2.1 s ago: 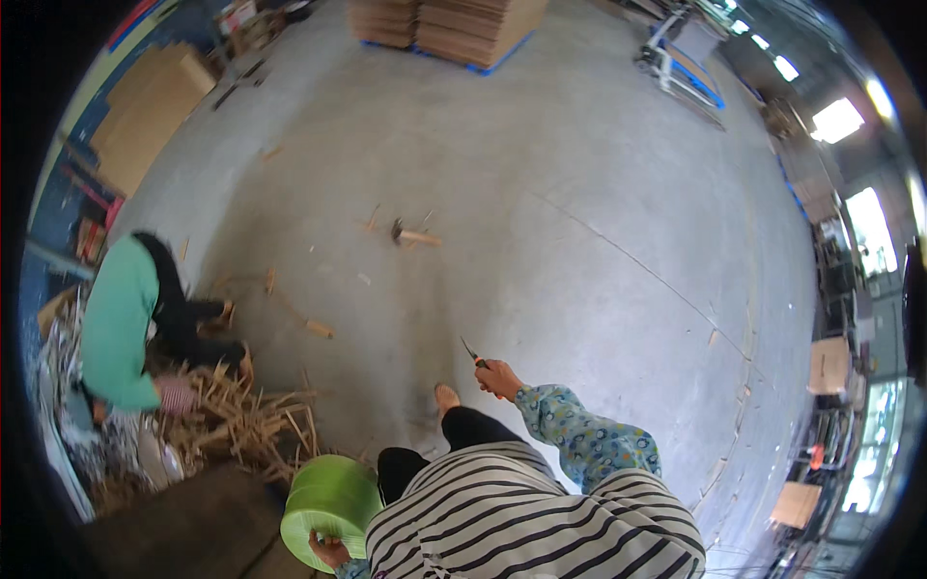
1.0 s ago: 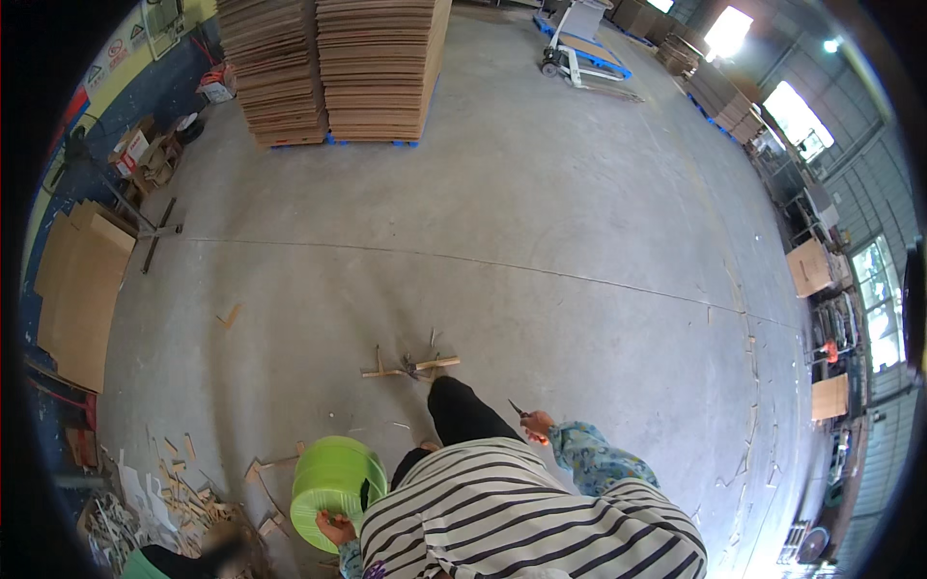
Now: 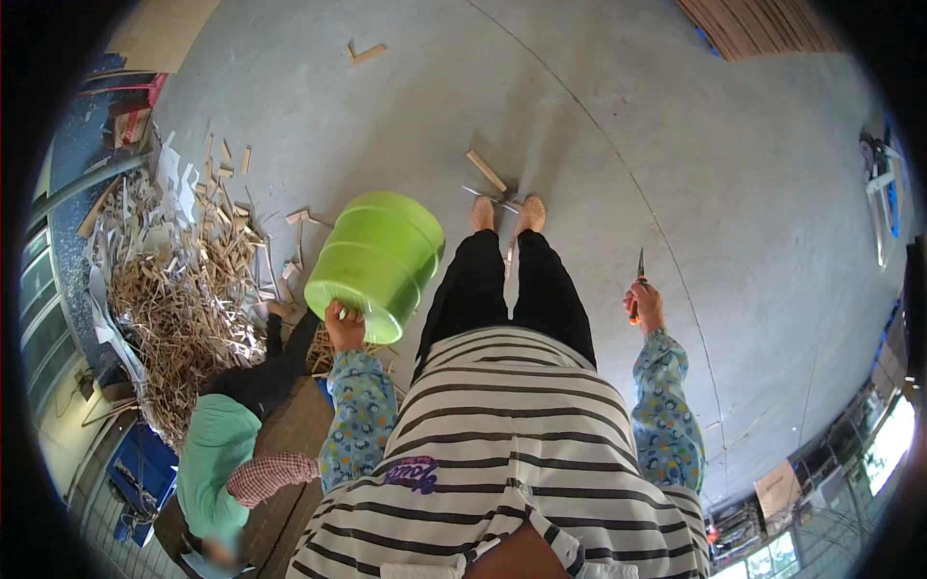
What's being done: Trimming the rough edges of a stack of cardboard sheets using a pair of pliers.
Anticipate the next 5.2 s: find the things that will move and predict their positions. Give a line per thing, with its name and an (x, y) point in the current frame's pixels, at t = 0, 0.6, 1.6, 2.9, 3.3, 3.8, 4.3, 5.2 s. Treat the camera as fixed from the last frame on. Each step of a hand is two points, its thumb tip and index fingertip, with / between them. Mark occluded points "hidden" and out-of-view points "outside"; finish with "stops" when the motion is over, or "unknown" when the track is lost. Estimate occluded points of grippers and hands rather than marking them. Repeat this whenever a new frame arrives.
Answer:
green twine spool: (377, 265) (367, 278) (391, 178) (475, 91) stops
orange-handled cutters: (639, 285) (595, 281) (584, 315) (482, 177) (474, 167) (415, 255) hidden hidden
left hand: (331, 299)/(337, 310) (323, 289)/(329, 296) (321, 211)/(320, 221) (452, 329)/(457, 327) (529, 330)/(533, 326) (506, 381)/(510, 376) (408, 408)/(411, 408) (256, 439)/(247, 441)
right hand: (633, 285)/(630, 288) (593, 282)/(591, 287) (578, 323)/(576, 326) (477, 180)/(486, 184) (475, 170)/(481, 168) (416, 258)/(424, 256) (435, 231)/(434, 225) (313, 304)/(315, 297)

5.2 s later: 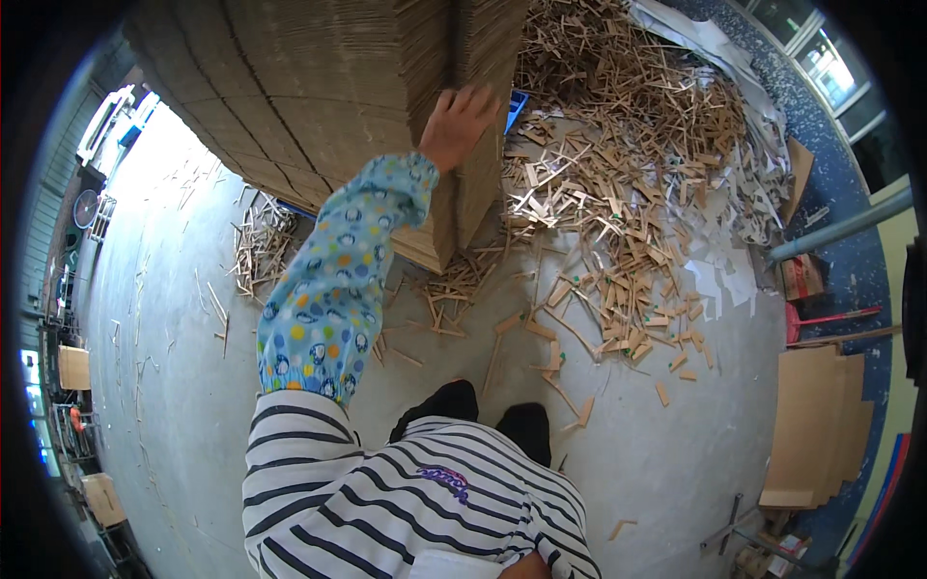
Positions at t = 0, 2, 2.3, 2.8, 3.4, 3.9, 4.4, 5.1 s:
orange-handled cutters: hidden (640, 290) (624, 329) (711, 272) (683, 184) (628, 243) (640, 230) (689, 273)
left hand: (469, 124)/(492, 101) (519, 91)/(521, 80) (511, 62)/(512, 54) (486, 59)/(480, 52) (527, 106)/(525, 109) (580, 63)/(581, 64) (555, 98)/(550, 99) (683, 252)/(676, 256)
right hand: (545, 477)/(548, 483) (636, 289)/(631, 295) (620, 322)/(616, 328) (707, 265)/(703, 268) (681, 182)/(678, 186) (625, 237)/(620, 239) (638, 224)/(633, 224) (638, 282)/(637, 293)

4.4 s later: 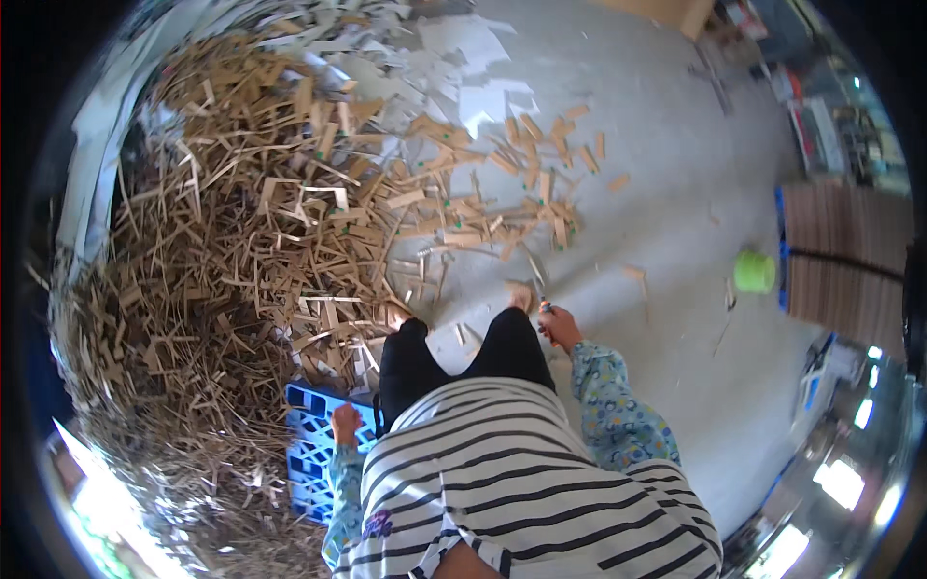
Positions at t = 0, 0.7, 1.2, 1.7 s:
orange-handled cutters: (546, 313) (588, 233) (614, 177) (658, 103)
left hand: (352, 405)/(354, 409) (575, 254)/(568, 251) (626, 161)/(625, 170) (663, 95)/(661, 98)
right hand: (541, 316)/(541, 322) (598, 307)/(601, 297) (637, 212)/(629, 217) (626, 286)/(620, 291)

